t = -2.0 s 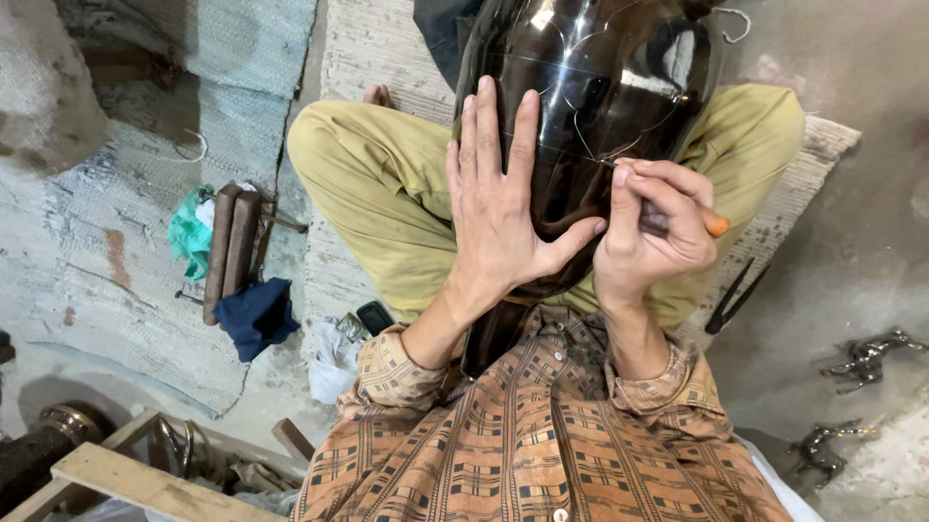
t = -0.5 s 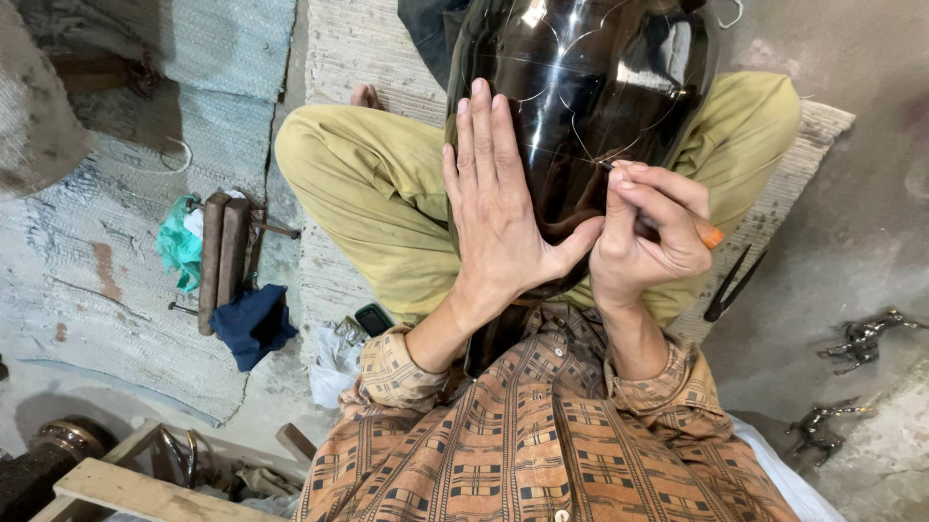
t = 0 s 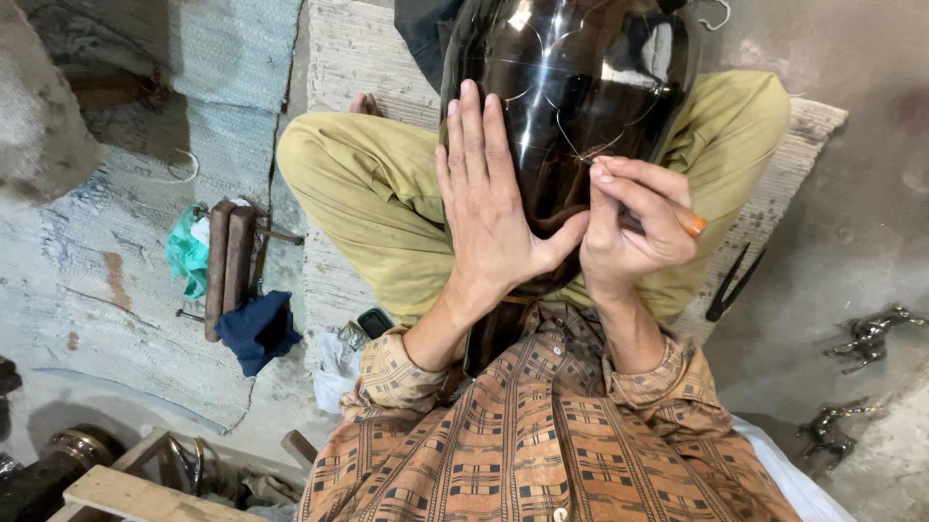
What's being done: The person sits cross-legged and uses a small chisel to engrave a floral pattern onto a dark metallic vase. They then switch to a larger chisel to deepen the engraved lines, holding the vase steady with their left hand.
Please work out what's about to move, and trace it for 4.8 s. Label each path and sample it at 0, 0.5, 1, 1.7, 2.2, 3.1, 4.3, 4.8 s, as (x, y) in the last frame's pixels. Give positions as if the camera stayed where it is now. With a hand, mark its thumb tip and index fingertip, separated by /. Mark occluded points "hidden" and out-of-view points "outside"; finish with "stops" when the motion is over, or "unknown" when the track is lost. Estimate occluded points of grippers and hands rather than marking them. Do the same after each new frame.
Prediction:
dark metallic vase: (563, 104) (579, 136) (593, 151) (568, 150) (567, 157) (590, 131) (577, 149) (577, 149)
small orange-handled chisel: (656, 200) (889, 260) (727, 291) (725, 284) stops
black metal divider compass: (733, 283) (733, 283) (760, 289) (747, 289) (788, 289) (786, 174) (673, 366) (667, 376)
left hand: (586, 209)/(481, 98) (596, 225)/(491, 104) (603, 232)/(501, 114) (580, 228)/(476, 113) (593, 235)/(531, 134) (622, 197)/(617, 138) (657, 394)/(623, 390) (656, 409)/(644, 402)
right hand: (594, 166)/(601, 178) (852, 232)/(863, 221) (715, 302)/(714, 291) (723, 300)/(745, 293) (814, 286)/(817, 269) (805, 175)/(818, 151) (682, 388)/(653, 379) (682, 395)/(652, 392)

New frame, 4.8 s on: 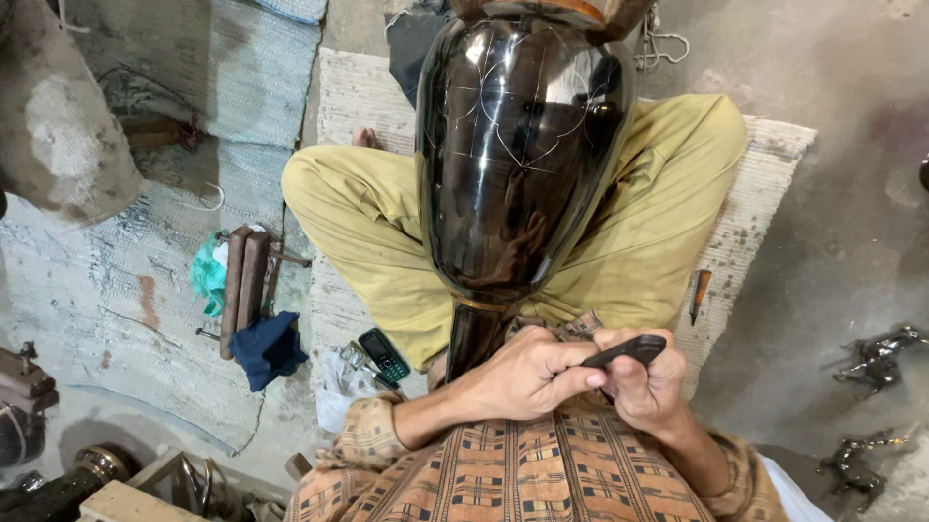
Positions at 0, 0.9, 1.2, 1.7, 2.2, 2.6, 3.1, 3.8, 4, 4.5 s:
dark metallic vase: (520, 148) (522, 127) (531, 123) (529, 123) (530, 159) (529, 147) (551, 78) (566, 58) (565, 64) (555, 70)
black metal divider compass: (617, 354) (731, 134) (711, 114) (724, 119) (698, 129) (718, 145) (849, 102) (755, 116) (745, 134) (769, 128)
left hand: (602, 380)/(598, 381) (590, 182)/(575, 154) (597, 185)/(607, 116) (599, 188)/(613, 112) (408, 96)/(448, 92) (404, 132)/(439, 84) (368, 99)/outside (427, 95)/(453, 5) (423, 93)/(456, 17) (411, 110)/(425, 57)
right hand: (625, 365)/(609, 375) (754, 140)/(758, 104) (726, 108)/(728, 79) (752, 111)/(762, 67) (652, 164)/(667, 170) (666, 143)/(659, 188) (764, 78)/(729, 127) (707, 78)/(690, 103) (685, 101)/(699, 56) (700, 107)/(695, 83)

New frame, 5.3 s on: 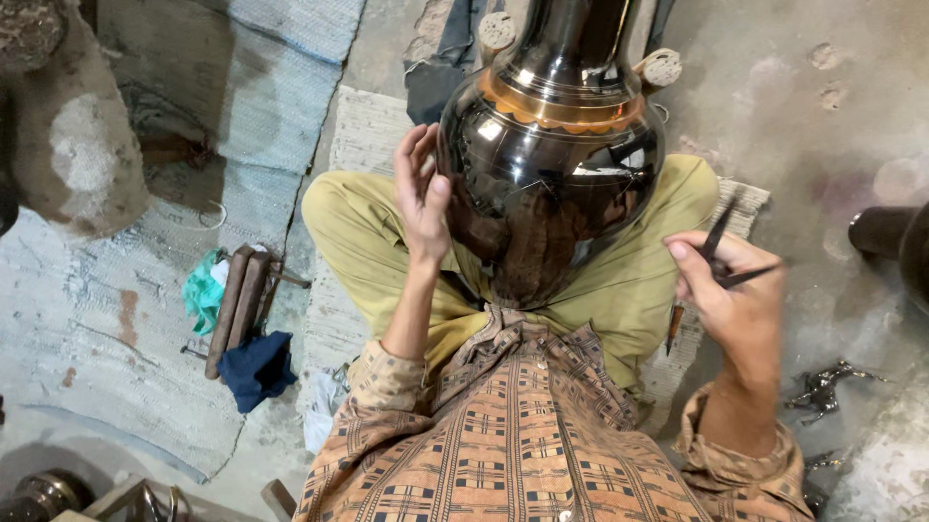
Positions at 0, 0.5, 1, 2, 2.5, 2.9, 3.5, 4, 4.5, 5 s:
black metal divider compass: (729, 258) (740, 236) (706, 267) (677, 281) (663, 272) (655, 268) (654, 269) (655, 267) (650, 304) (663, 303)
left hand: (440, 178)/(418, 125) (571, 248)/(555, 230) (567, 273)/(551, 258) (567, 256)/(545, 212) (590, 245)/(542, 188) (590, 245)/(540, 186) (591, 245)/(541, 186) (592, 246)/(541, 186) (627, 316)/(620, 293) (641, 327)/(645, 304)
right hand: (677, 249)/(672, 239) (720, 244)/(731, 243) (727, 261)/(719, 249) (684, 268)/(701, 246) (676, 270)/(687, 248) (675, 271)/(681, 252) (673, 277)/(677, 256) (692, 281)/(670, 251) (665, 300)/(674, 287) (678, 291)/(698, 275)

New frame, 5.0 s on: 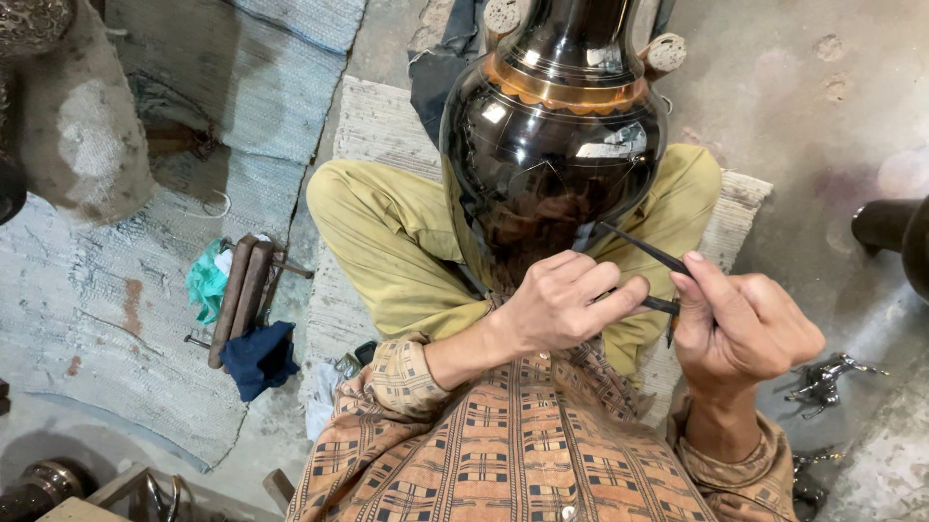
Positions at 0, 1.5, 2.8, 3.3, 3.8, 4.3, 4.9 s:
black metal divider compass: (660, 281) (682, 256) (660, 251) (642, 218) (618, 199) (622, 198) (634, 212)
left hand: (638, 306)/(642, 283) (585, 230)/(535, 156) unknown
right hand: (675, 270)/(694, 253) (650, 279)/(705, 234) (642, 276)/(677, 234) (636, 246)/(628, 200) (636, 242)/(600, 176) (638, 244)/(608, 175) (634, 242)/(621, 193)

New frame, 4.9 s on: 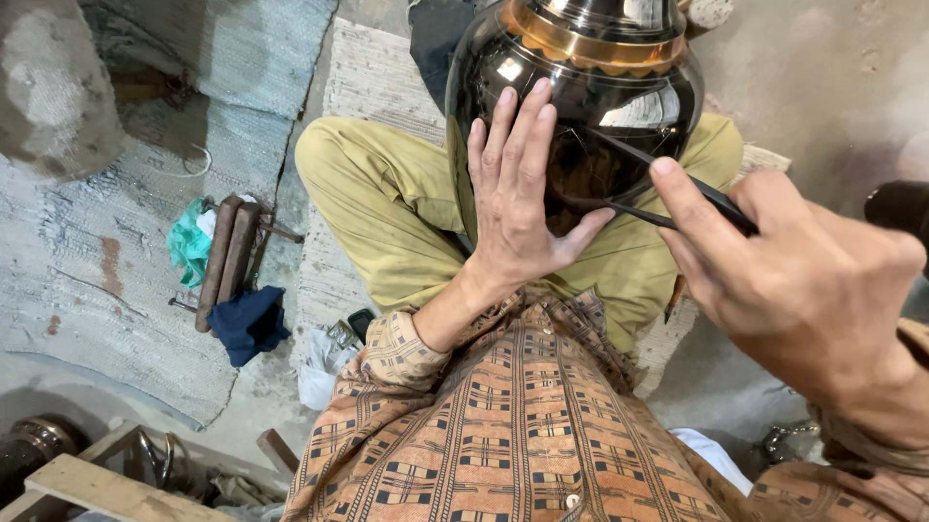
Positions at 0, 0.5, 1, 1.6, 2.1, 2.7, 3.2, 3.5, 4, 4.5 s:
black metal divider compass: (674, 197) (681, 223) (695, 225) (705, 221) (705, 227) (701, 229) (665, 206) (654, 204) (661, 201) (644, 208)
left hand: (608, 208)/(543, 107) (611, 200)/(548, 114) (607, 201)/(562, 117) (608, 204)/(574, 121) (614, 187)/(676, 123) (620, 198)/(674, 142) (617, 217)/(550, 90) (618, 220)/(557, 97) (621, 207)/(553, 111) (622, 210)/(558, 111)
right hand: (668, 229)/(663, 175) (669, 261)/(689, 205) (664, 258)/(714, 190) (661, 251)/(737, 174) (667, 260)/(721, 177) (666, 258)/(706, 183) (667, 237)/(651, 187) (662, 230)/(636, 184) (672, 230)/(650, 179) (688, 200)/(640, 180)

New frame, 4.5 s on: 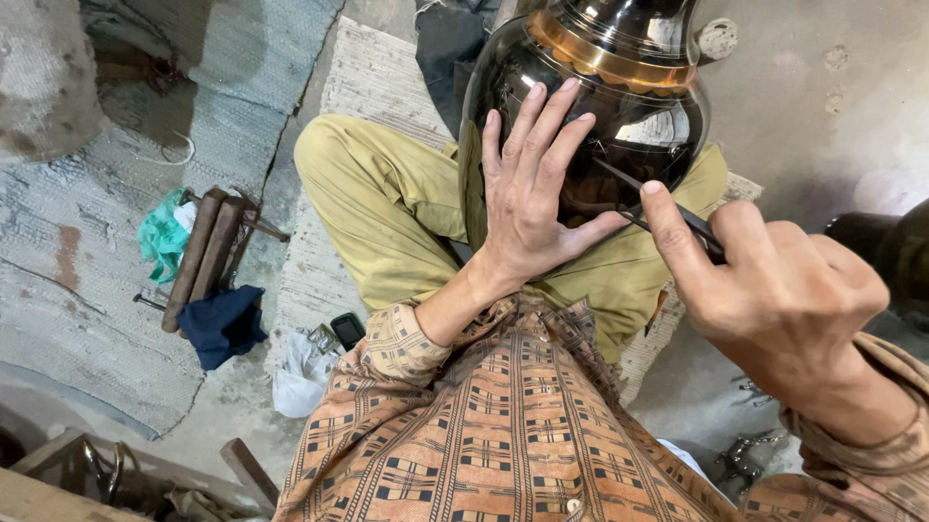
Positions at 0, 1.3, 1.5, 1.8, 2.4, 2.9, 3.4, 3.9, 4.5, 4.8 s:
dark metallic vase: (584, 120) (582, 120) (582, 120) (582, 121) (590, 118) (607, 113) (615, 115) (618, 113) stops
black metal divider compass: (662, 212) (668, 203) (668, 202) (668, 202) (694, 198) (709, 208) (704, 220) stops
right hand: (704, 206)/(661, 184) (696, 194)/(688, 160) (693, 193)/(689, 163) (709, 186)/(684, 159) (729, 178)/(717, 153) (729, 200)/(742, 175) (724, 210)/(747, 194) (726, 211)/(752, 194) (724, 217)/(750, 200) (722, 224)/(744, 207)

